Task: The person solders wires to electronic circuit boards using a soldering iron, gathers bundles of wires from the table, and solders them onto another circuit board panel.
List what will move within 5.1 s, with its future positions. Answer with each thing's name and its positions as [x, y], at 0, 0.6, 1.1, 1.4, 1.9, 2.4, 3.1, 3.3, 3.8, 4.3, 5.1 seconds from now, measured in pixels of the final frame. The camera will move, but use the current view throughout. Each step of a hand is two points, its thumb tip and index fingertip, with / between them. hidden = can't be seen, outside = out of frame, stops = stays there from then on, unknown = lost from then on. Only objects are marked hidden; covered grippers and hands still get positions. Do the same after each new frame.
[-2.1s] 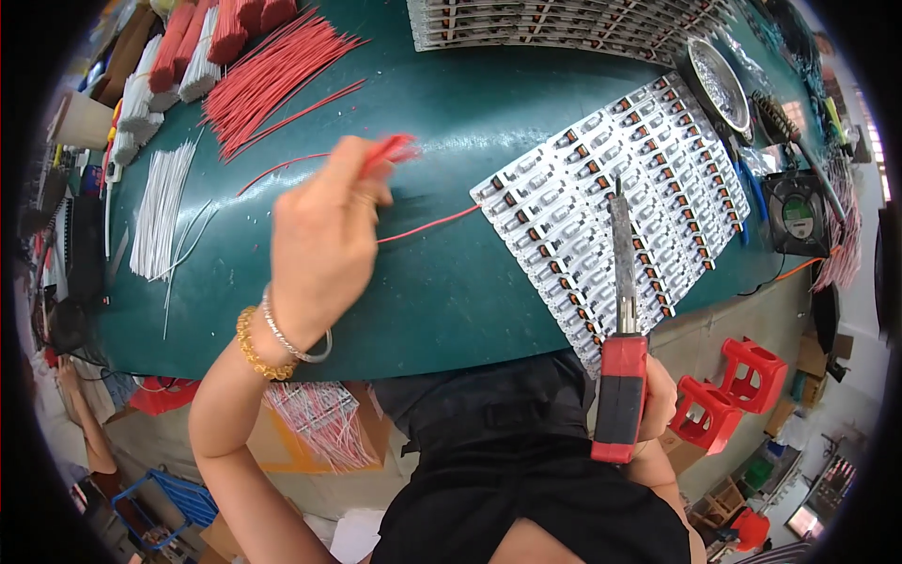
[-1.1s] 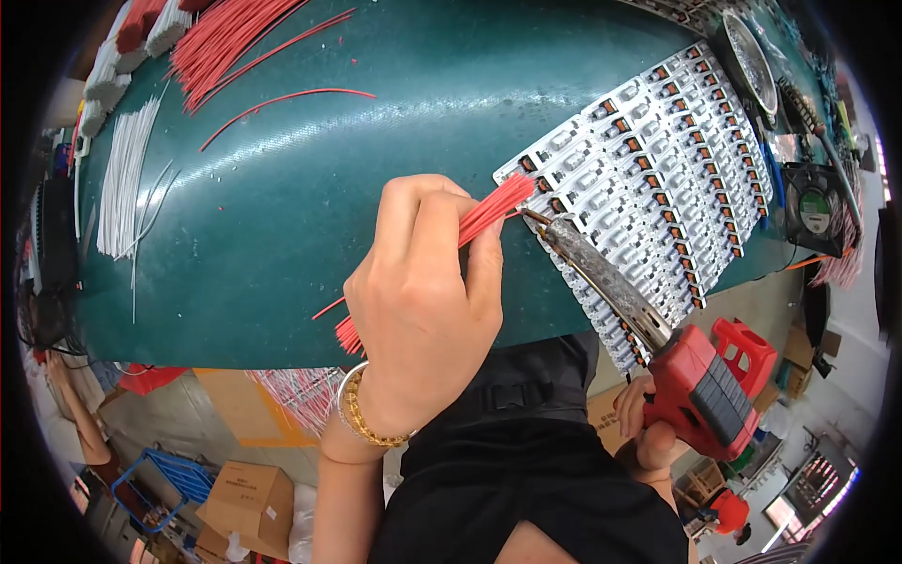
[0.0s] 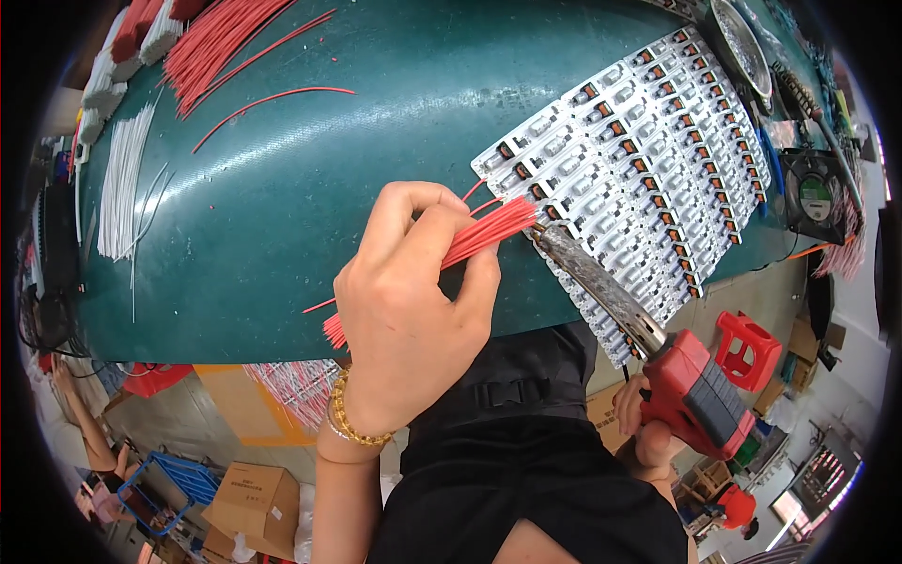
red and black soldering gun: [668, 355] [661, 355] [684, 363] [674, 364] [679, 370] [690, 379] [677, 379] [669, 378] [695, 387] [675, 388] [659, 387]
bundle of red wires: [431, 265] [432, 260] [426, 265] [439, 275] [444, 277] [466, 288] [469, 287] [466, 288] [382, 288] [469, 315] [462, 323]
left hand: [474, 245]/[462, 229] [473, 239]/[462, 226] [474, 243]/[466, 231] [484, 256]/[480, 246] [494, 258]/[487, 248] [500, 276]/[502, 260] [497, 265]/[502, 252] [504, 269]/[499, 258] [396, 257]/[405, 262] [509, 291]/[501, 288] [499, 295]/[493, 298]
right hand: [640, 415]/[639, 395] [623, 424]/[623, 405] [638, 421]/[643, 395] [629, 408]/[637, 401] [628, 421]/[634, 416] [664, 459]/[652, 378] [620, 433]/[633, 417] [634, 437]/[639, 416] [677, 460]/[657, 373] [659, 448]/[635, 445] [621, 451]/[630, 432]

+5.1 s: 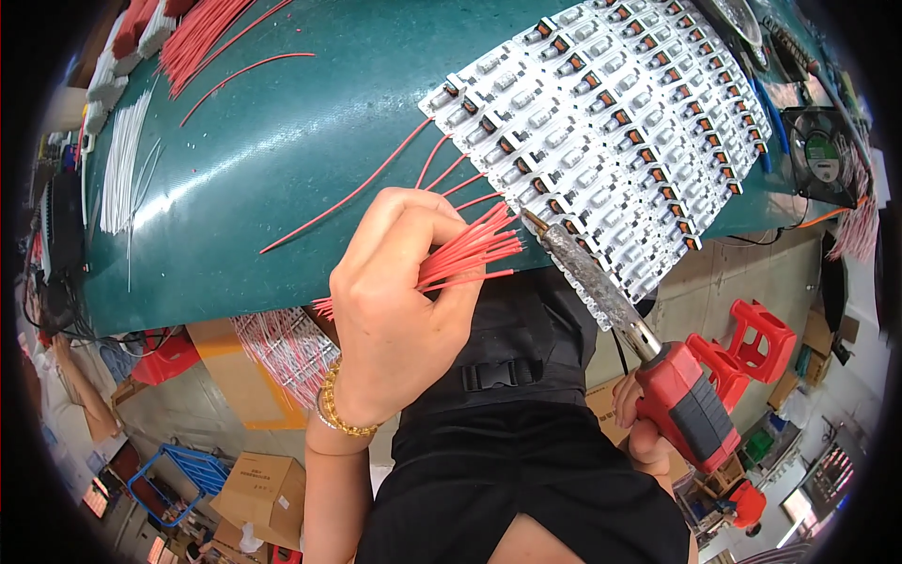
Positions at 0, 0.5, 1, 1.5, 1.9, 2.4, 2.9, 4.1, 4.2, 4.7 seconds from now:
red and black soldering gun: [661, 364] [690, 367] [674, 372] [676, 378] [680, 385] [672, 386] [682, 385] [678, 396] stops
bundle of red wires: [420, 274] [420, 268] [445, 278] [446, 281] [460, 294] [457, 297] [455, 297] [475, 314] stops
left hand: [462, 245]/[450, 245] [469, 244]/[455, 243] [490, 253]/[479, 254] [487, 255]/[478, 257] [512, 263]/[493, 264] [501, 264]/[490, 266] [514, 273]/[503, 265] [524, 290]/[519, 283] stops
right hand: [617, 434]/[630, 415] [644, 428]/[634, 402] [634, 427]/[630, 423] [642, 445]/[630, 429] [631, 426]/[631, 427] [635, 467]/[630, 427] [631, 424]/[631, 427] [630, 439]/[630, 431] [630, 452]/[636, 423] [629, 466]/[639, 419]

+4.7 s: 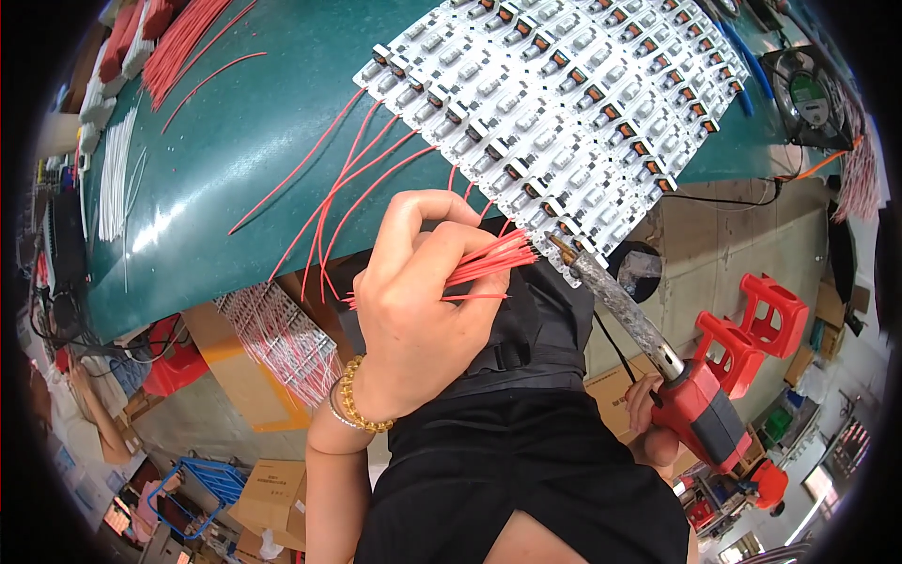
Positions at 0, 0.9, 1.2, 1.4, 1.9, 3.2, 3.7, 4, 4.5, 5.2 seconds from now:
red and black soldering gun: [679, 376] [663, 381] [676, 383] [672, 381] [671, 380] [693, 391] [667, 388] [675, 393] [707, 387] [680, 400]
bundle of red wires: [444, 275] [459, 288] [459, 286] [462, 284] [459, 285] [470, 314] [460, 316] [468, 318] [416, 323] [479, 350]
left hand: [495, 252]/[487, 245] [512, 266]/[505, 256] [515, 266]/[504, 254] [515, 265]/[503, 252] [513, 264]/[501, 251] [520, 290]/[503, 283] [512, 288]/[496, 283] [512, 289]/[496, 283] [430, 277]/[438, 281] [530, 325]/[517, 319]
right hand: [634, 448]/[645, 398] [638, 460]/[645, 399] [631, 431]/[646, 401] [633, 451]/[643, 399] [631, 455]/[643, 402] [674, 455]/[656, 392] [636, 464]/[643, 410] [644, 469]/[640, 417] [663, 449]/[672, 372] [654, 448]/[656, 410]

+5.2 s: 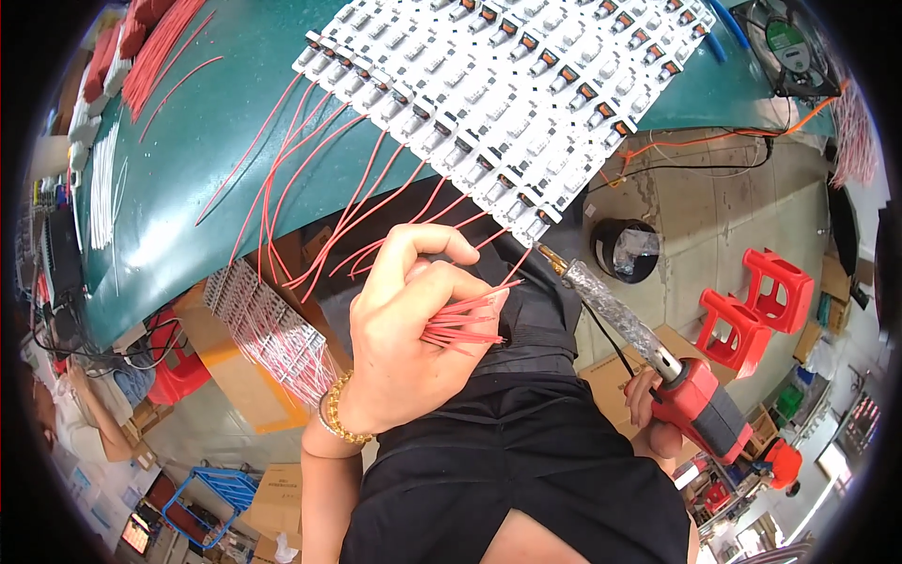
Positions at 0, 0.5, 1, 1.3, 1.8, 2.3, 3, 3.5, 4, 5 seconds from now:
red and black soldering gun: [678, 376] [679, 377] [681, 379] [687, 380] [793, 260] [806, 86] [749, 123] [749, 136] [746, 120] [584, 107]
bundle of red wires: [435, 326] [435, 323] [434, 325] [434, 325] [166, 289] [167, 43] hidden hidden hidden hidden
bundle of white wires: hidden hidden hidden hidden hidden hidden [110, 189] [47, 238] [76, 165] [260, 143]
left hand: [490, 298]/[473, 290] [488, 295]/[471, 288] [489, 297]/[471, 291] [488, 297]/[471, 291] [176, 242]/[199, 241] [193, 51]/[182, 39] [124, 191]/[119, 180] [51, 223]/[62, 212] [82, 150]/[97, 142] [300, 98]/[285, 108]
right hand: [651, 430]/[654, 389] [648, 446]/[650, 385] [650, 432]/[649, 386] [649, 401]/[656, 388] [755, 364]/[749, 251] [813, 193]/[804, 170] [701, 194]/[735, 172] [749, 219]/[753, 191] [791, 232]/[734, 132] [635, 236]/[594, 174]

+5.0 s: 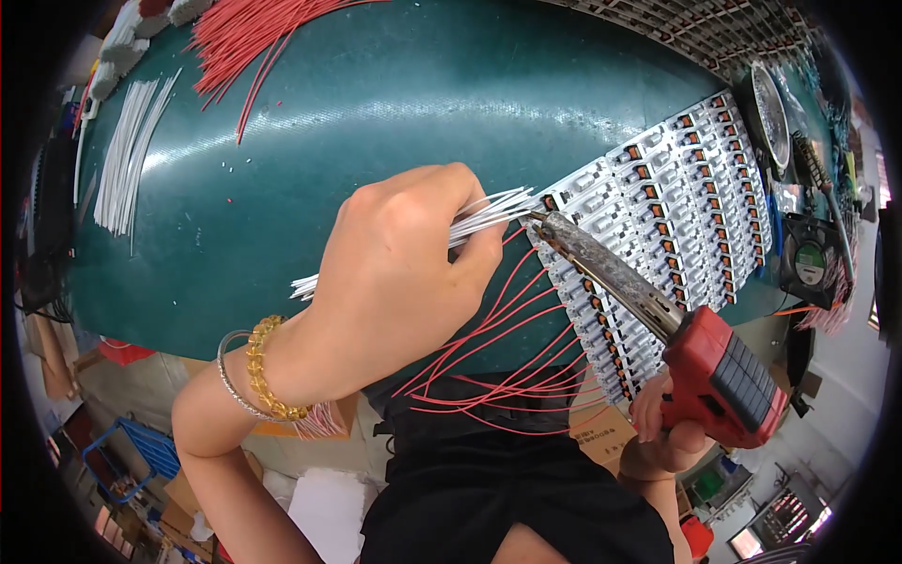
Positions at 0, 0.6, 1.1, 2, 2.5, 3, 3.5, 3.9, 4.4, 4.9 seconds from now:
red and black soldering gun: [684, 336] [702, 351] [681, 354] [833, 348] [804, 325] [681, 382] [679, 397] [660, 379] [658, 389] [677, 392]
bundle of white wires: [420, 243] [420, 240] [432, 251] [427, 253] [434, 298] [443, 295] [445, 296] [445, 294] [447, 294] [436, 294]
left hand: [487, 219]/[466, 220] [489, 224]/[472, 215] [491, 239]/[483, 230] [484, 237]/[472, 229] [487, 276]/[479, 264] [490, 275]/[481, 265] [496, 274]/[488, 264] [495, 271]/[487, 264] [495, 268]/[488, 262] [483, 262]/[487, 252]
right hand: [689, 446]/[659, 362] [694, 459]/[666, 355] [683, 463]/[657, 381] [790, 418]/[796, 337] [778, 416]/[762, 337] [672, 477]/[642, 439] [628, 467]/[634, 454] [618, 429]/[615, 428] [632, 468]/[630, 406] [642, 470]/[636, 408]

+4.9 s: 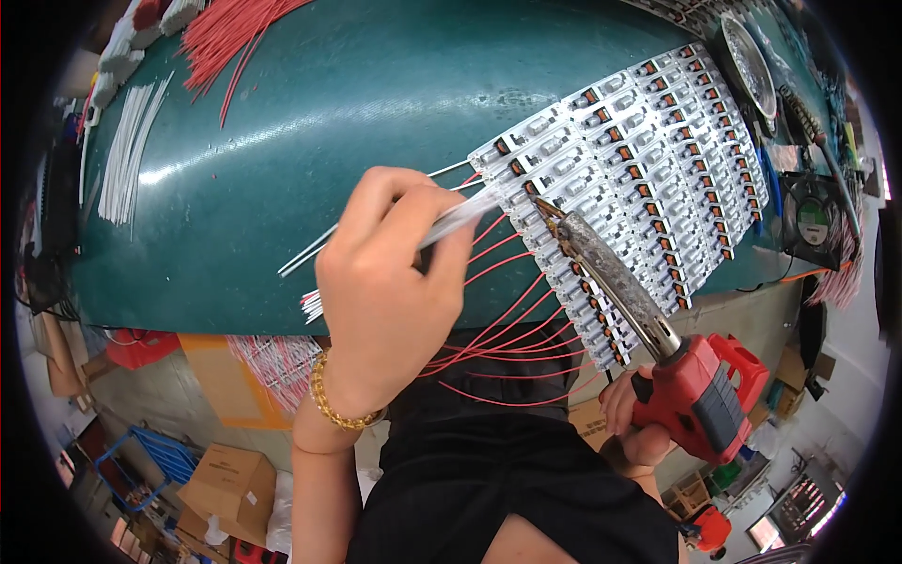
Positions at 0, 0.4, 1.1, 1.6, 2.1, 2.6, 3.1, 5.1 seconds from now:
red and black soldering gun: [676, 357] [679, 370] [668, 368] [676, 369] [654, 374] [672, 375] [676, 391] [669, 396]
bundle of white wires: [402, 247] [419, 266] [420, 263] [432, 266] [426, 268] [431, 267] [438, 297] [452, 308]
left hand: [448, 215]/[448, 202] [476, 243]/[468, 241] [478, 236]/[470, 236] [492, 248]/[486, 242] [493, 251]/[483, 245] [488, 248]/[481, 247] [497, 277]/[487, 279] [505, 294]/[505, 289]
right hand: [642, 443]/[634, 378] [667, 464]/[638, 369] [613, 439]/[617, 424] [660, 463]/[641, 362] [609, 422]/[613, 412] [641, 449]/[631, 389] [658, 478]/[633, 382] [635, 446]/[629, 428]

